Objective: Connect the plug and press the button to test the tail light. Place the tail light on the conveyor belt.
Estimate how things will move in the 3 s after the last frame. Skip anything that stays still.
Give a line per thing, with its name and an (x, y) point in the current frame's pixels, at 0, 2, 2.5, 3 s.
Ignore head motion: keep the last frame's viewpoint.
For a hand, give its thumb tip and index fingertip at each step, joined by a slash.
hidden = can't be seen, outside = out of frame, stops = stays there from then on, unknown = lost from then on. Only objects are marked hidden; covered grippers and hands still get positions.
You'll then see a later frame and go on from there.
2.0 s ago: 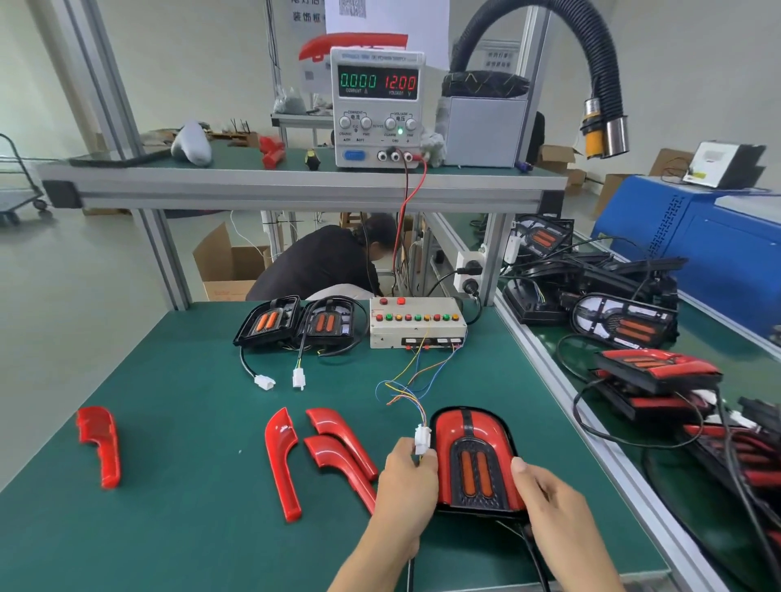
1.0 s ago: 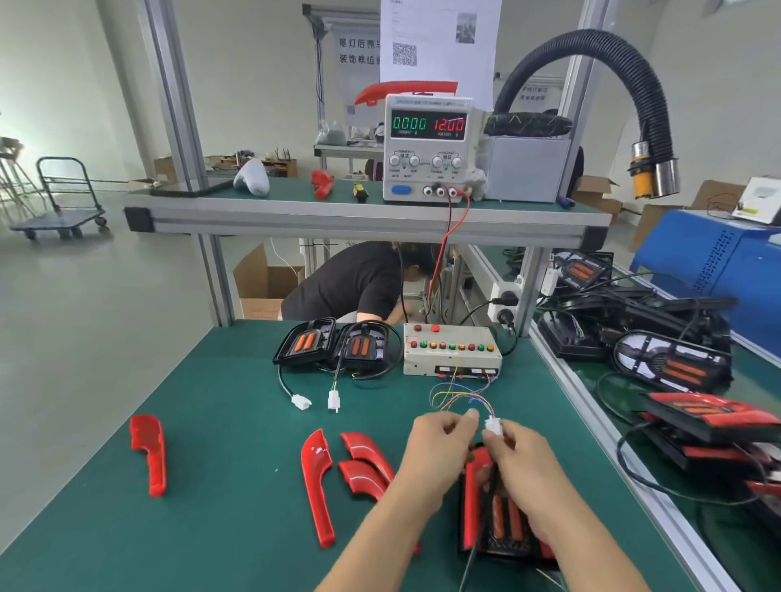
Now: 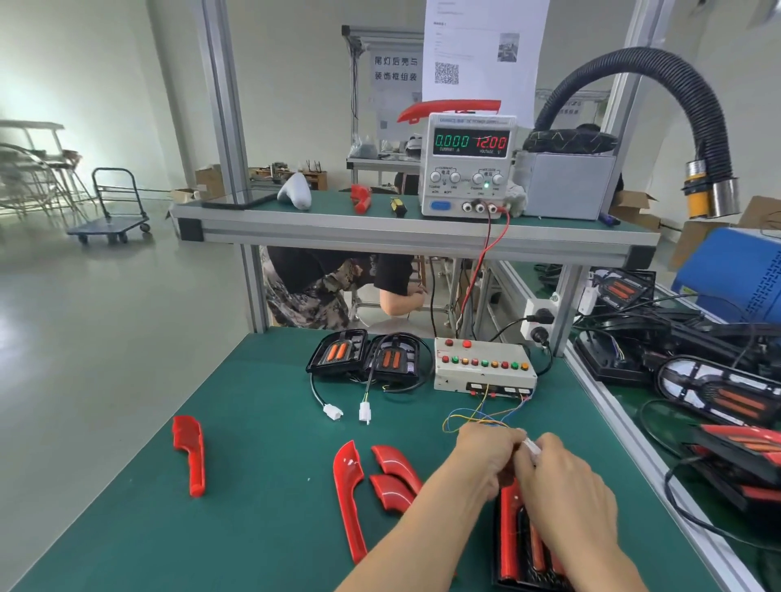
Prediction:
assembled red and black tail light: (522, 537) (636, 553) outside hidden
white test plug with colored wires: (530, 448) hidden (528, 497) (528, 497)
left hand: (528, 438)/(521, 440) (559, 499)/(578, 494) outside unknown
right hand: (525, 443)/(542, 471) (657, 588)/(639, 581) outside unknown

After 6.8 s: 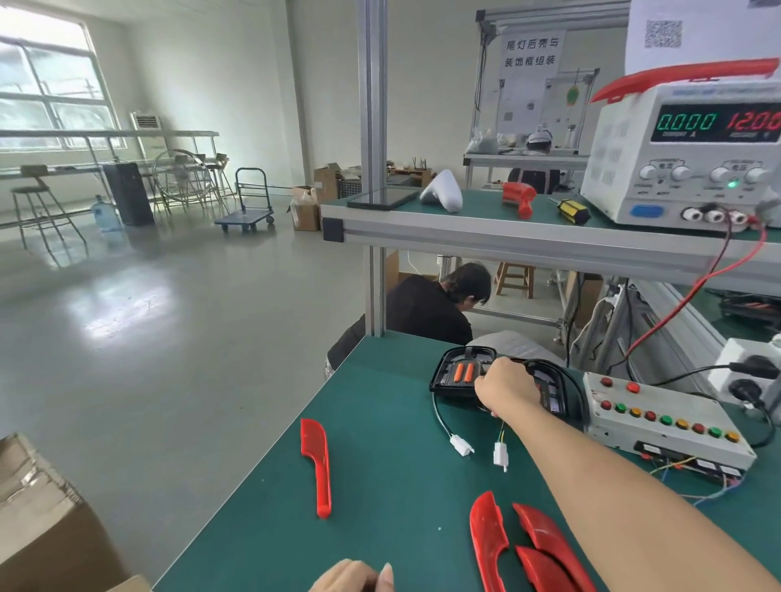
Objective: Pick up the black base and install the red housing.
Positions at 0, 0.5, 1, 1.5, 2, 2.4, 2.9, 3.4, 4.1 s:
black tail light base with cable: (464, 372) (463, 373) (456, 373) (424, 426) (408, 561) (400, 558) (445, 586) outside outside
curved red housing piece: (488, 541) (488, 541) (488, 541) (488, 541) (488, 541) (521, 583) (577, 552) (609, 556) outside
curved red housing piece: (552, 539) (552, 539) (552, 539) (552, 539) (552, 539) (552, 539) (638, 560) (681, 567) outside
curved red housing piece: (547, 574) (547, 574) (547, 574) (547, 574) (547, 574) (547, 574) (625, 569) outside outside
right hand: (485, 379)/(494, 379) (498, 381)/(497, 387) (491, 385)/(485, 400) (478, 445)/(471, 461) outside outside outside outside outside

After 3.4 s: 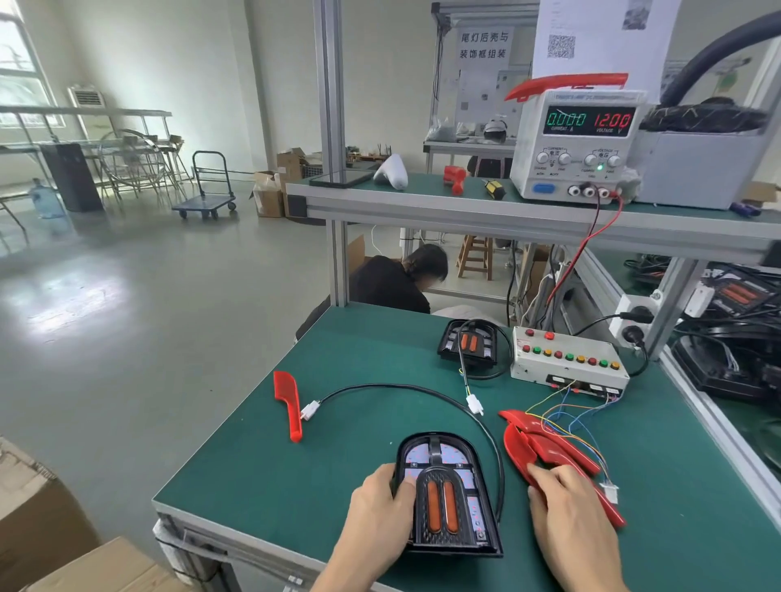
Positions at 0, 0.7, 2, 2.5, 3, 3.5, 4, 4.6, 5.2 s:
black tail light base with cable: (443, 494) (453, 501) (446, 502) (489, 530) (494, 534) (490, 541) (495, 545) (498, 553) (502, 557)
curved red housing piece: (520, 455) (550, 474) (555, 491) (552, 457) (501, 493) (503, 498) (503, 506) stops
left hand: (409, 466)/(407, 496) (418, 473)/(412, 500) (396, 460)/(385, 450) (439, 522)/(426, 507) (443, 496)/(424, 486) (481, 462)/(465, 479) (485, 468)/(488, 476) (486, 477)/(486, 473) (499, 503)/(485, 471)
right hand: (538, 516)/(532, 488) (571, 502)/(566, 476) (558, 525)/(581, 512) (546, 491)/(547, 486) (516, 511)/(514, 485) (520, 531)/(517, 500) (525, 549)/(517, 509) (537, 539)/(529, 496) (559, 550)/(542, 525)

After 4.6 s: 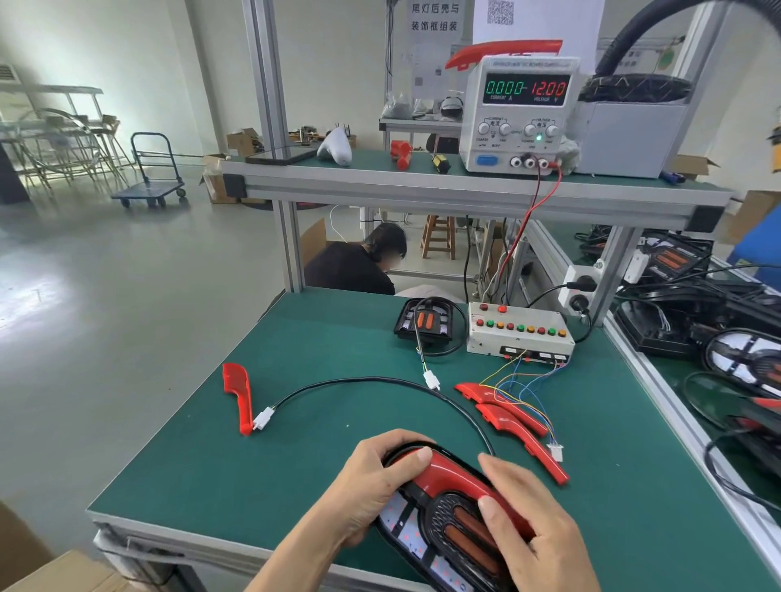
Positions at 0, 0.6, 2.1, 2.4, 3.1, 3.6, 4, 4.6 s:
curved red housing piece: (459, 480) (454, 479) (451, 481) (450, 479) (445, 478) (440, 470) stops
left hand: (434, 451)/(436, 446) (446, 474)/(435, 445) (432, 455)/(432, 451) (430, 449)/(430, 445) (436, 448)/(436, 444) (437, 445)/(434, 460) (440, 445)/(435, 460) (423, 444)/(434, 465)
right hand: (483, 504)/(475, 464) (503, 512)/(489, 490) (493, 499)/(486, 500) (494, 500)/(485, 501) (459, 478)/(457, 476) (440, 466)/(438, 466) (442, 464)/(438, 467) (441, 464)/(438, 473)

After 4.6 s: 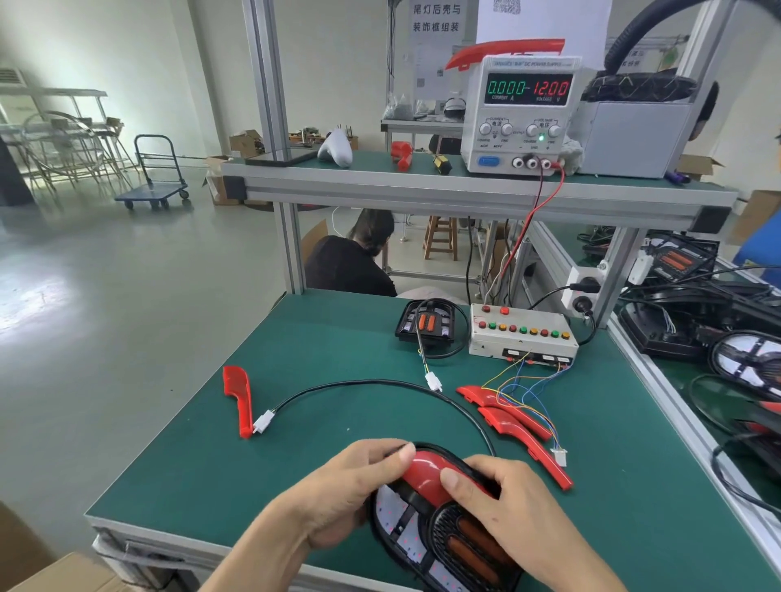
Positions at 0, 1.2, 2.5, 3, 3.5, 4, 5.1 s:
curved red housing piece: (437, 477) (436, 471) (429, 469) (426, 465) stops
left hand: (424, 449)/(436, 470) (434, 463)/(432, 462) (415, 439)/(420, 439) (258, 455)/(233, 418) (242, 447)/(249, 435) (226, 438)/(227, 443) (221, 433)/(222, 417)
right hand: (442, 471)/(440, 479) (432, 484)/(458, 479) (440, 466)/(453, 467) (445, 465)/(461, 471) (445, 464)/(448, 454) stops

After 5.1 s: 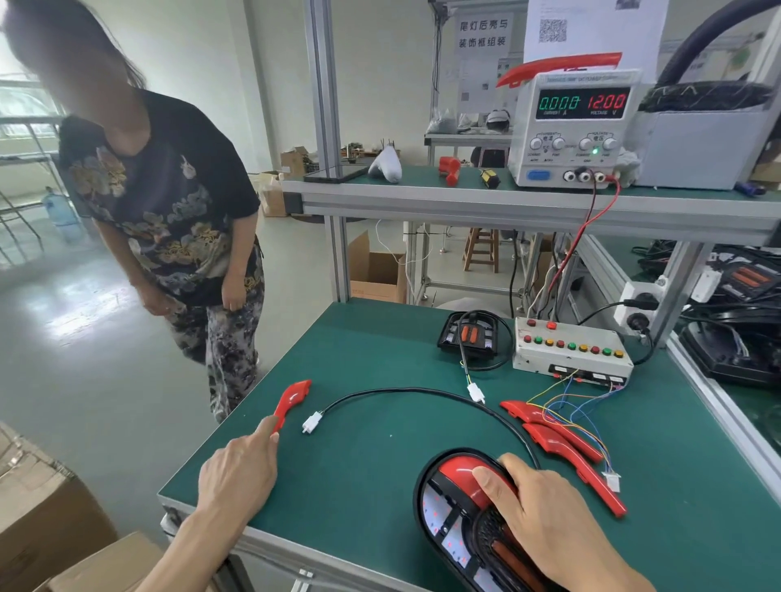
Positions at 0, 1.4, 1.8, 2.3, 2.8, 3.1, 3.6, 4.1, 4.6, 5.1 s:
curved red housing piece: (466, 476) (487, 484) (480, 483) (483, 485) (476, 481) (480, 477) (487, 479) (489, 472) (490, 473) (487, 468)
left hand: (275, 430)/(275, 414) (471, 485)/(457, 464) (465, 481)/(454, 466) (479, 480)/(443, 473) (450, 482)/(448, 469) (456, 470)/(453, 454) (458, 462)/(461, 466) (456, 459)/(457, 461) (454, 451)/(460, 459) (455, 442)/(465, 451)
right hand: (490, 473)/(491, 467) (540, 500)/(516, 499) (526, 498)/(508, 495) (522, 498)/(506, 497) (512, 494)/(523, 515) (521, 490)/(527, 513) (527, 498)/(525, 511) (537, 495)/(527, 506) (529, 514)/(510, 500) (507, 467)/(501, 489)

